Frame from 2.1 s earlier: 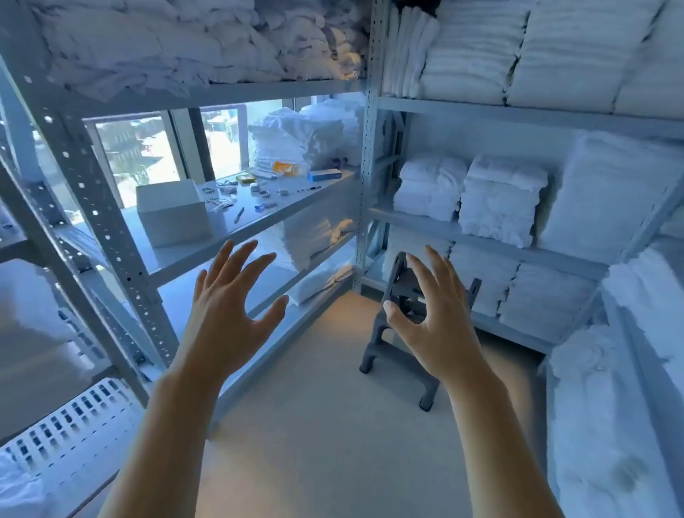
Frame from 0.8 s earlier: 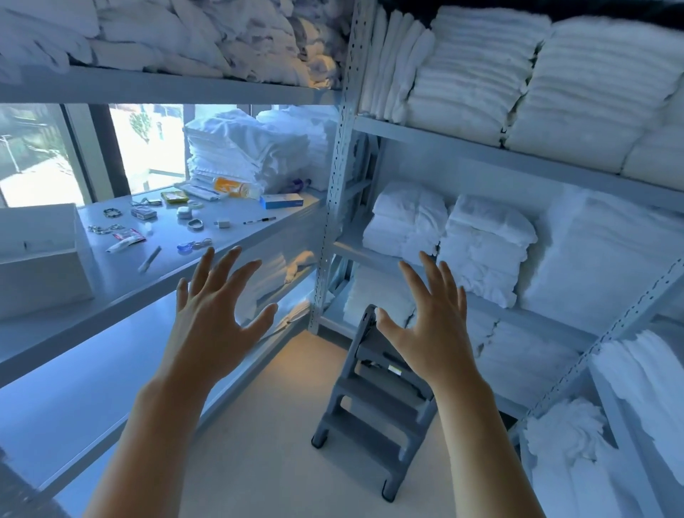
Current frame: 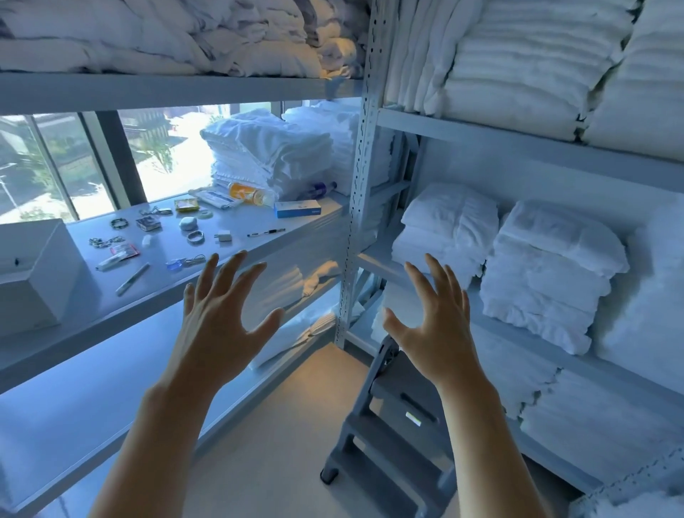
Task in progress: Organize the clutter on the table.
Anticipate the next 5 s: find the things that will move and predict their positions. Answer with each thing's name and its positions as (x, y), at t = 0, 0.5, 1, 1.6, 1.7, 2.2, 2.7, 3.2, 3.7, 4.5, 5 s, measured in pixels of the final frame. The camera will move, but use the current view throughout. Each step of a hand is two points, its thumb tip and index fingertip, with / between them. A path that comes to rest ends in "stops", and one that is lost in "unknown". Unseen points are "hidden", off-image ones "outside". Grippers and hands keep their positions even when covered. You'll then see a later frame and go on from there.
white charger plug: (223, 236) (223, 236) (223, 236) (223, 236) (223, 236) (223, 236) (223, 236) (223, 236) (223, 236) (215, 230) (209, 226)
left hand: (279, 309)/(262, 264) (250, 273)/(234, 240) (194, 220)/(182, 192) (150, 211)/(142, 194) (142, 209)/(134, 193) (135, 202)/(123, 187) (168, 193)/(154, 181) (186, 189)/(169, 179) (185, 206)/(169, 197) (180, 246)/(160, 238) (187, 259)/(169, 250)
right hand: (386, 308)/(406, 263) (333, 272)/(345, 236) (257, 213)/(269, 187) (207, 203)/(218, 182) (200, 201)/(210, 179) (186, 192)/(194, 172) (210, 182)/(214, 165) (224, 189)/(223, 173) (216, 201)/(214, 188) (200, 242)/(199, 228) (188, 249)/(189, 237)

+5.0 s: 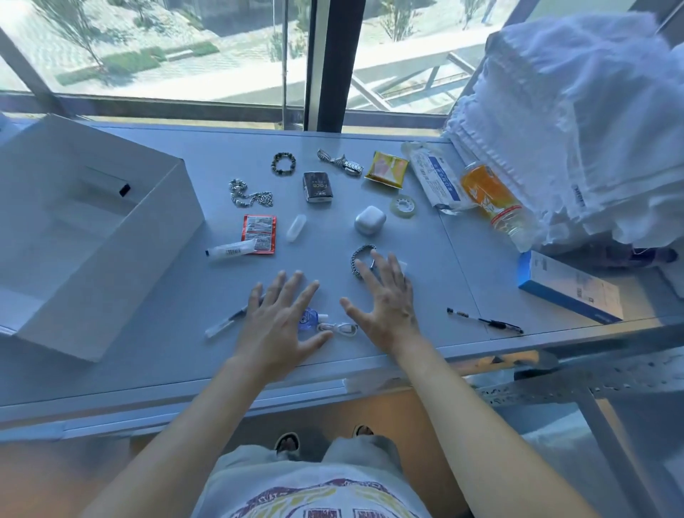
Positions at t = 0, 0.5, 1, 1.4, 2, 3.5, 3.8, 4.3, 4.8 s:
white pen: (232, 320) (266, 307) (257, 314) (272, 330) stops
small blue sanitizer bottle: (309, 320) (325, 308) (323, 310) (321, 315) (319, 323) stops
silver link bracelet: (363, 262) (344, 265) (339, 275) hidden hidden hidden (332, 296) stops
white charger plug: (400, 268) (378, 272) (375, 283) (368, 280) stops
red-edged sachet: (259, 234) (259, 234) (259, 234) (259, 234) (259, 234) (272, 283) (277, 296) stops
silver chain: (249, 194) (249, 194) (249, 194) (249, 194) (249, 194) (249, 194) (249, 194) (238, 187) (252, 236)
left hand: (329, 328)/(314, 281) (345, 331)/(334, 279) (338, 333)/(330, 284) (265, 282)/(248, 242) (264, 273)/(261, 242) (286, 320)/(277, 289) (241, 274)/(235, 247) (238, 271)/(226, 249) (242, 272)/(230, 244)
right hand: (343, 299)/(358, 263) (343, 303)/(342, 275) (340, 313)/(339, 285) (299, 283)/(302, 246) (276, 265)/(269, 232) (292, 302)/(284, 277) (271, 260)/(270, 226) (230, 234)/(232, 189) (252, 263)/(237, 254)

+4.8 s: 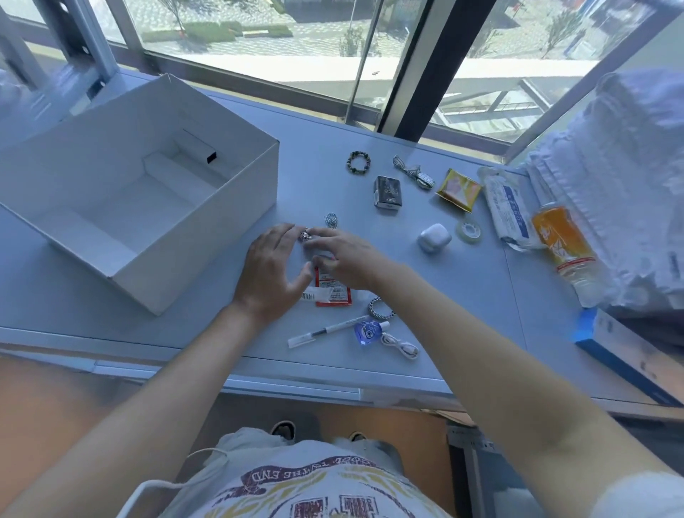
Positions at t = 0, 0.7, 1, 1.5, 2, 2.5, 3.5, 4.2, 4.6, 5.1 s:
silver chain: (318, 229) (337, 243) (338, 250) hidden hidden hidden hidden (320, 256) stops
black tissue pack: (388, 192) (388, 192) (362, 212) (357, 260) (356, 269) (357, 270) (352, 267) stops
white earbud case: (434, 238) (434, 238) (434, 238) (439, 235) (411, 255) (392, 269) stops
dark beaded bracelet: (358, 163) (358, 163) (358, 163) (358, 163) (358, 163) (358, 163) (361, 164) (394, 220) (398, 233) (399, 234)
yellow snack packet: (458, 190) (458, 190) (458, 190) (458, 190) (458, 190) (458, 190) (458, 190) (462, 191) (455, 207) (454, 258)
left hand: (307, 263)/(300, 232) (350, 247)/(346, 211) (355, 253)/(352, 211) (367, 277)/(361, 245) (366, 286)/(361, 254) (369, 283)/(364, 250) (381, 199)/(370, 174) (416, 256)/(405, 234) (422, 271)/(410, 252) (461, 316)/(460, 280)
right hand: (316, 255)/(303, 243) (382, 231)/(389, 196) (384, 249)/(367, 216) (413, 266)/(401, 239) (410, 261)/(405, 243) (390, 274)/(399, 245) (447, 244)/(457, 212) (449, 225)/(460, 196) (445, 245)/(453, 216) (453, 313)/(453, 273)

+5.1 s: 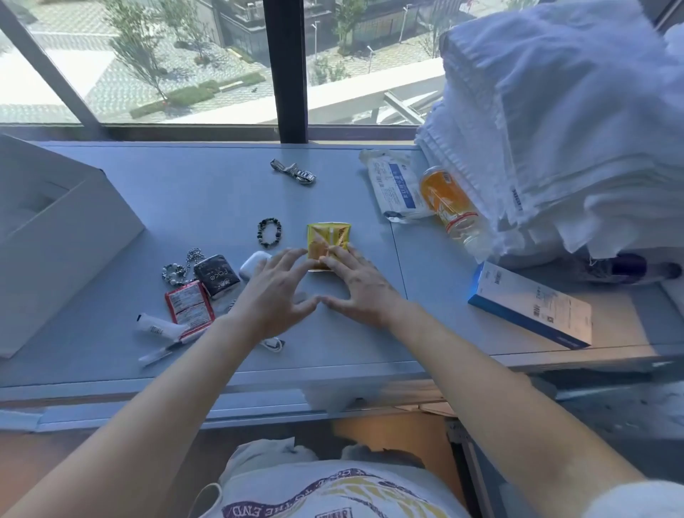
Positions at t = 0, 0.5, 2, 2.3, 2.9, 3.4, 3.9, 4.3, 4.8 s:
yellow snack packet: (328, 244) (322, 270) stops
black pen: hidden hidden (348, 338) (312, 334) (296, 332) stops
blue and white carton: (531, 305) (531, 305) (531, 305) (531, 305) (531, 305) (521, 301) (459, 299) (418, 292) (378, 301)
left hand: (319, 298)/(318, 262) (328, 317)/(322, 276) (334, 340)/(329, 338) (302, 335)/(295, 335) (386, 322)/(388, 314) (507, 328)/(529, 295) (451, 315)/(458, 297) (401, 305)/(408, 292) (387, 311)/(397, 300)
right hand: (322, 297)/(323, 258) (338, 330)/(333, 277) (365, 341)/(364, 338) (333, 337)/(327, 332) (445, 320)/(436, 303) (542, 333)/(555, 298) (478, 330)/(484, 298) (437, 307)/(431, 291) (400, 327)/(391, 300)

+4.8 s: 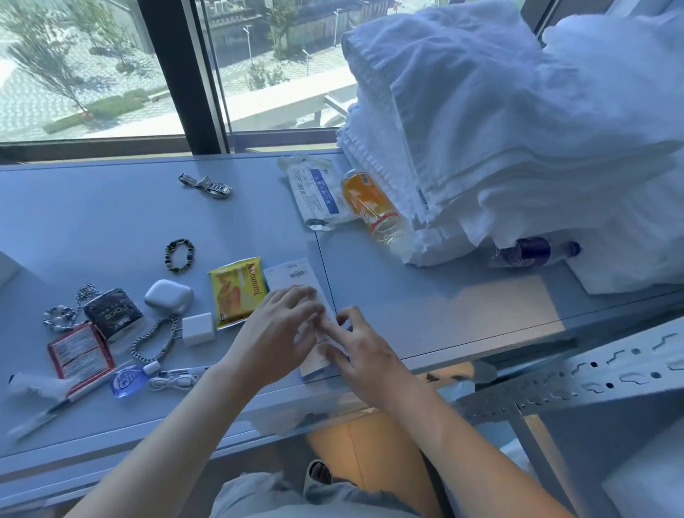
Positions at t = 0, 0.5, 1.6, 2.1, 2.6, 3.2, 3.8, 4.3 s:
silver wristwatch: (205, 186) (205, 186) (205, 186) (191, 185) (155, 221) (108, 274) (93, 274) (78, 275)
white pouch with blue label: (318, 192) (318, 192) (301, 191) (287, 207) (266, 206) (185, 232) (180, 239) (162, 244)
orange-label bottle: (376, 211) (376, 211) (376, 211) (376, 211) (376, 211) (376, 211) (376, 211) (369, 195)
left hand: (310, 327)/(320, 314) (296, 321)/(306, 291) (221, 235)/(220, 212) (218, 204)/(224, 187) (142, 228)/(173, 212) (85, 281)/(121, 261) (105, 257)/(122, 234) (273, 220)/(285, 200)
right hand: (324, 342)/(313, 315) (330, 301)/(323, 278) (295, 224)/(300, 204) (283, 242)/(284, 218) (273, 245)/(263, 221) (217, 252)/(180, 251) (215, 259)/(181, 250) (347, 221)/(341, 201)

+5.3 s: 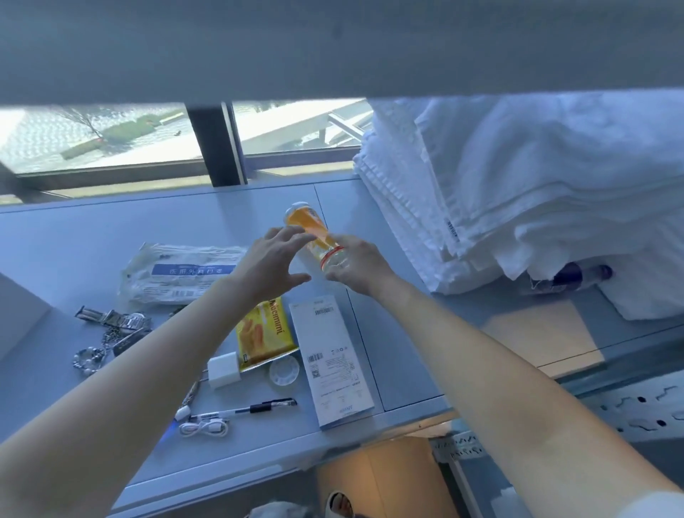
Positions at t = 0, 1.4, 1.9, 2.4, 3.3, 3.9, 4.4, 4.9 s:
orange-label bottle: (318, 239) (280, 254) stops
purple-label water bottle: (562, 279) (562, 279) (565, 277) (556, 286) (454, 342) (372, 317) (360, 313) (367, 319)
left hand: (311, 279)/(314, 235) (462, 316)/(473, 303) (533, 311)/(550, 288) (541, 304)/(549, 291) (442, 402)/(441, 362) (394, 379)/(380, 336) (391, 372)/(378, 329) (370, 361)/(352, 326)
right hand: (330, 275)/(330, 237) (482, 321)/(484, 297) (560, 316)/(572, 279) (566, 301)/(558, 270) (473, 348)/(453, 318) (396, 323)/(363, 310) (375, 318)/(353, 303) (382, 308)/(358, 293)

